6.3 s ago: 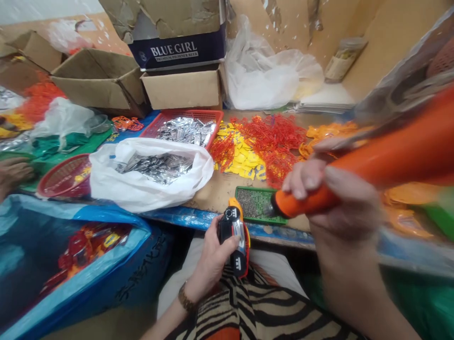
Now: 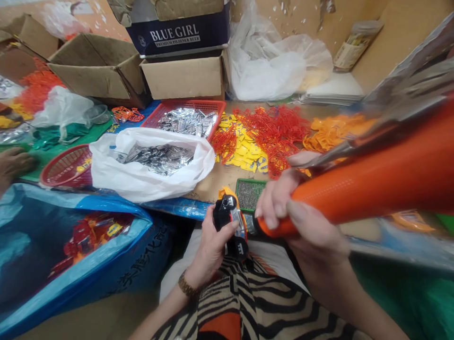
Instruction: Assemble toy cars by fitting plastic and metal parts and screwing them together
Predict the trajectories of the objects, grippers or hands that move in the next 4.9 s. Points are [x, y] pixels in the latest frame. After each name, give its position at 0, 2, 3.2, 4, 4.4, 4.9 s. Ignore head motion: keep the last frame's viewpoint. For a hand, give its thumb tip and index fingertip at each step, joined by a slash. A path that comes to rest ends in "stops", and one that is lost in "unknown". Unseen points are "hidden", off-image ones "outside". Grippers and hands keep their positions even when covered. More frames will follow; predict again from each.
orange, red and black toy car: [232, 225] [232, 226] [224, 233] [214, 232] [205, 223] [196, 229]
orange electric screwdriver: [372, 179] [369, 172] [371, 158] [367, 155] [366, 154] [348, 109]
left hand: [236, 219]/[227, 207] [221, 211]/[230, 216] [217, 214]/[238, 216] [209, 228]/[229, 213] [199, 218]/[212, 210] [191, 218]/[206, 210]
right hand: [286, 203]/[281, 211] [279, 202]/[278, 205] [286, 185]/[292, 158] unknown

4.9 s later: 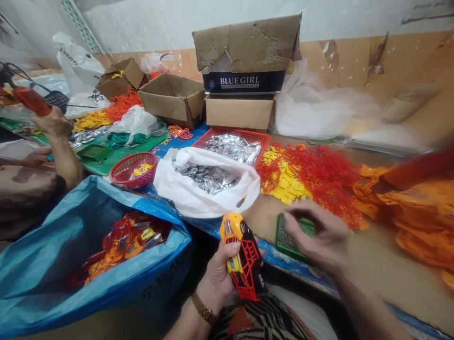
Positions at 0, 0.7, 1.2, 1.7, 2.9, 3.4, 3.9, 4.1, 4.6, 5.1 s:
orange, red and black toy car: [242, 257] [233, 254] [236, 263] [245, 259] [243, 254] [235, 250] [231, 247] [234, 250] [258, 267] [256, 268]
silver toy car side trim: hidden [223, 177] [241, 188] [265, 236] [250, 197] hidden hidden hidden hidden hidden
silver toy car side trim: hidden hidden hidden hidden hidden hidden [243, 153] [259, 162] [278, 231] [276, 237]
left hand: [239, 244]/[252, 238] [230, 234]/[240, 233] [234, 250]/[243, 239] [243, 246]/[243, 233] [246, 243]/[241, 229] [237, 244]/[239, 235] [231, 245]/[233, 234] [235, 241]/[238, 231] [263, 265]/[259, 232] [264, 263]/[262, 240]
right hand: [285, 217]/[285, 216] [220, 184]/[222, 180] [238, 185]/[239, 188] [272, 239]/[271, 237] [251, 198]/[246, 198] [239, 154]/[240, 153] [241, 156]/[242, 152] [256, 167]/[256, 165] [282, 243]/[281, 236] [281, 244]/[278, 237]

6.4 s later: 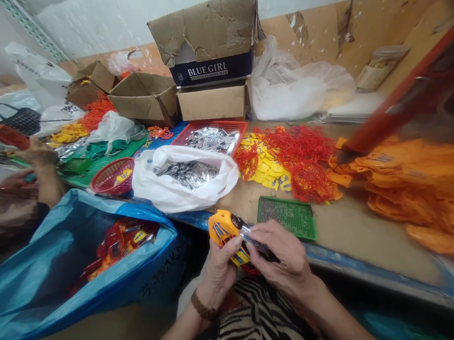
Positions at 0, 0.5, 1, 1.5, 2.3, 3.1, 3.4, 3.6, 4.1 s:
orange, red and black toy car: [232, 241] [232, 240] [235, 244] [236, 241] [240, 237] [237, 237] [239, 237] [244, 242] [248, 243]
orange electric screwdriver: [401, 102] [401, 102] [401, 102] [401, 102] [401, 102] [439, 89] [452, 69] hidden [389, 157]
silver toy car side trim: [252, 237] [249, 238] [244, 241] [243, 238] [244, 238] [237, 236] [240, 237] [244, 239] [250, 240]
left hand: [239, 235]/[233, 221] [242, 239]/[234, 218] [236, 236]/[237, 230] [234, 229]/[236, 226] [245, 237]/[241, 228] [242, 236]/[240, 227] [243, 235]/[241, 227] [248, 238]/[244, 227] [256, 240]/[252, 229]
right hand: [253, 241]/[247, 239] [250, 242]/[246, 245] [253, 253]/[248, 236] [254, 251]/[246, 238] [251, 252]/[246, 236] [362, 127]/[388, 107] [348, 132]/[380, 112] [360, 145]/[362, 126] [312, 182]/[316, 170]

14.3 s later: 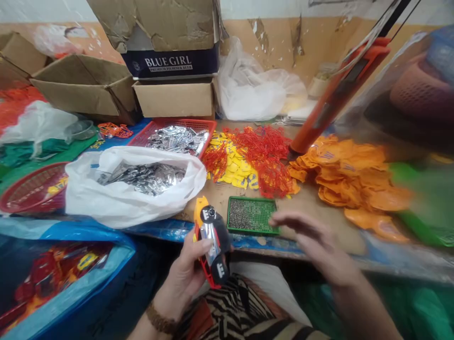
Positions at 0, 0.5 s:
orange, red and black toy car: [211, 241] [251, 285]
left hand: [213, 240]/[219, 225] [243, 313]/[254, 238]
right hand: [287, 234]/[271, 222] [240, 210]/[228, 192]

